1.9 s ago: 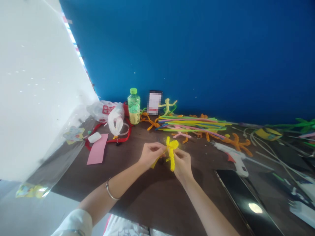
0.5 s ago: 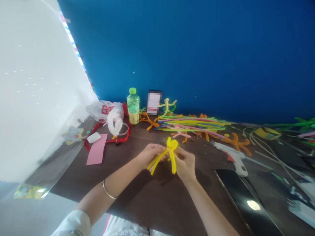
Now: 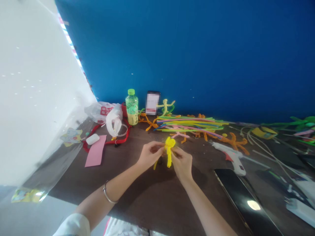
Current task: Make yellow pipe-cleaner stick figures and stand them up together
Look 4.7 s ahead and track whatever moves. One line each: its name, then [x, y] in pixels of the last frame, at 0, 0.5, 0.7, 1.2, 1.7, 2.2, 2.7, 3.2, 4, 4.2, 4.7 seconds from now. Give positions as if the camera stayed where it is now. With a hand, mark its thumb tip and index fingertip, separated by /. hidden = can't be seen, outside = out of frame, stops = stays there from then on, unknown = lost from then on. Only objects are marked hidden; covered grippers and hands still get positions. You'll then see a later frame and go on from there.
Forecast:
yellow pipe-cleaner stick figure: [169, 148] [165, 144] [164, 143] [164, 145] [163, 144] [162, 144] [166, 149] [167, 144] [164, 143] stops
left hand: [165, 148]/[165, 146] [163, 148]/[166, 147] [163, 145]/[165, 148] [160, 150]/[163, 154] [162, 147]/[162, 156] [163, 146]/[163, 155] [164, 152]/[166, 157] [166, 152]/[165, 146] [163, 146]/[163, 148] [161, 143]/[160, 148] [160, 142]/[159, 144]

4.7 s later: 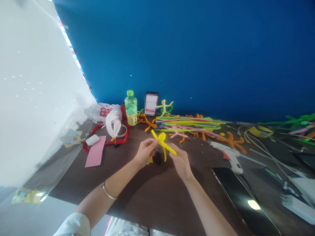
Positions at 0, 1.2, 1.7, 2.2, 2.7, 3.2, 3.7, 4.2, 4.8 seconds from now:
short yellow pipe cleaner: hidden hidden hidden [173, 154] [170, 152] [171, 154] [167, 162] [158, 157] [158, 155]
left hand: [158, 141]/[158, 144] [160, 146]/[163, 142] [159, 140]/[160, 147] [159, 142]/[160, 143] [159, 143]/[158, 142] [160, 145]/[160, 143] [162, 147]/[161, 144] stops
right hand: [169, 151]/[164, 144] [164, 150]/[164, 147] [166, 151]/[161, 148] [169, 150]/[165, 147] [175, 146]/[172, 142] [170, 146]/[170, 145] [167, 152]/[161, 147] [169, 150]/[164, 145] [165, 148]/[164, 146]

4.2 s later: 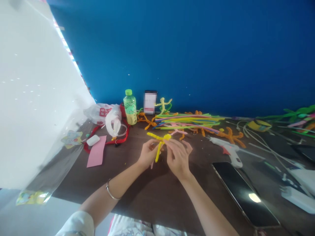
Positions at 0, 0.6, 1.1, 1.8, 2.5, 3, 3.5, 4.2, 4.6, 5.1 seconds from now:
left hand: [163, 145]/[162, 143] [163, 145]/[161, 144] [162, 144]/[160, 148] [162, 143]/[160, 147] [162, 142]/[161, 143] [156, 140]/[158, 145] [155, 143]/[157, 148] [162, 150]/[161, 139] [159, 143]/[158, 141] [159, 141]/[158, 138]
right hand: [169, 147]/[164, 142] [165, 145]/[165, 144] [166, 144]/[164, 143] [165, 147]/[161, 146] [163, 146]/[163, 147] [164, 145]/[163, 146] [160, 153]/[157, 155] [163, 132]/[168, 134] [166, 139]/[167, 142] [163, 144]/[160, 143]

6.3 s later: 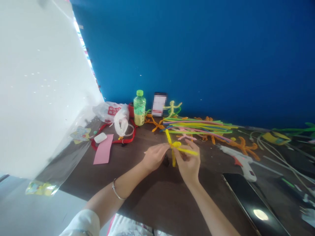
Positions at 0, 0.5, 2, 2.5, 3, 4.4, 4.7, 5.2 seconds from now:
yellow pipe-cleaner stick figure: [174, 147] [168, 142] [167, 143] [169, 146] [171, 145] [166, 142] stops
short yellow pipe cleaner: [188, 151] [174, 164] [172, 164] [172, 165] [173, 166] [177, 160] [174, 160] [175, 162]
left hand: [166, 152]/[172, 146] [163, 145]/[165, 142] [170, 145]/[167, 148] [172, 147]/[168, 149] [172, 146]/[169, 149] [168, 145]/[165, 144] [167, 144]/[163, 144] [167, 145]/[165, 146]
right hand: [176, 149]/[178, 147] [171, 154]/[168, 151] [173, 154]/[166, 151] [173, 151]/[171, 150] [172, 149]/[170, 150] [172, 152]/[167, 147] [171, 154]/[165, 149] [170, 155]/[164, 150]

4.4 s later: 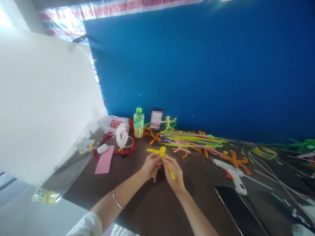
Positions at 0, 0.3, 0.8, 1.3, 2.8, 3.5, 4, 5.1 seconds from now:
yellow pipe-cleaner stick figure: [161, 154] [161, 154] [162, 154] [158, 161] [158, 150] [167, 157] [169, 160] [170, 163]
short yellow pipe cleaner: [170, 171] [168, 171] [168, 173] hidden [175, 161] [179, 164] [178, 165] hidden
left hand: [162, 156]/[160, 156] [161, 156]/[158, 156] [161, 157]/[160, 158] [161, 162]/[163, 162] [159, 152]/[159, 158] [166, 158]/[164, 163] [163, 162]/[166, 161] [166, 168]/[169, 167]
right hand: [166, 163]/[161, 159] [165, 165]/[160, 161] [164, 166]/[159, 162] [162, 157]/[160, 162] [175, 162]/[172, 159] [170, 161]/[170, 160] [171, 162]/[171, 162] [169, 162]/[168, 162]

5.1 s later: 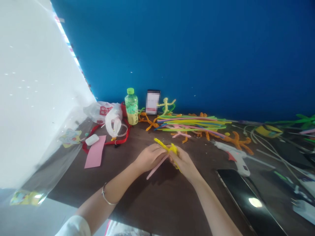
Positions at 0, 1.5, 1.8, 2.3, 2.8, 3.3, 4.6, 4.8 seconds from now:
yellow pipe-cleaner stick figure: [169, 150] [157, 139] [156, 137] [160, 139] stops
short yellow pipe cleaner: hidden [197, 147] [178, 146] [168, 145] [169, 141] [167, 144] [174, 144] [175, 145]
left hand: [166, 157]/[168, 154] [158, 140]/[159, 141] [157, 138]/[159, 141] [160, 139]/[163, 142] [159, 137]/[161, 140] [159, 138]/[159, 147] [156, 137]/[157, 142] [158, 139]/[160, 140]
right hand: [169, 150]/[167, 149] [193, 145]/[187, 141] [180, 149]/[177, 144] [170, 144]/[166, 141] [163, 141]/[160, 139] [164, 142]/[162, 142] [162, 144]/[158, 139] [162, 143]/[159, 140]

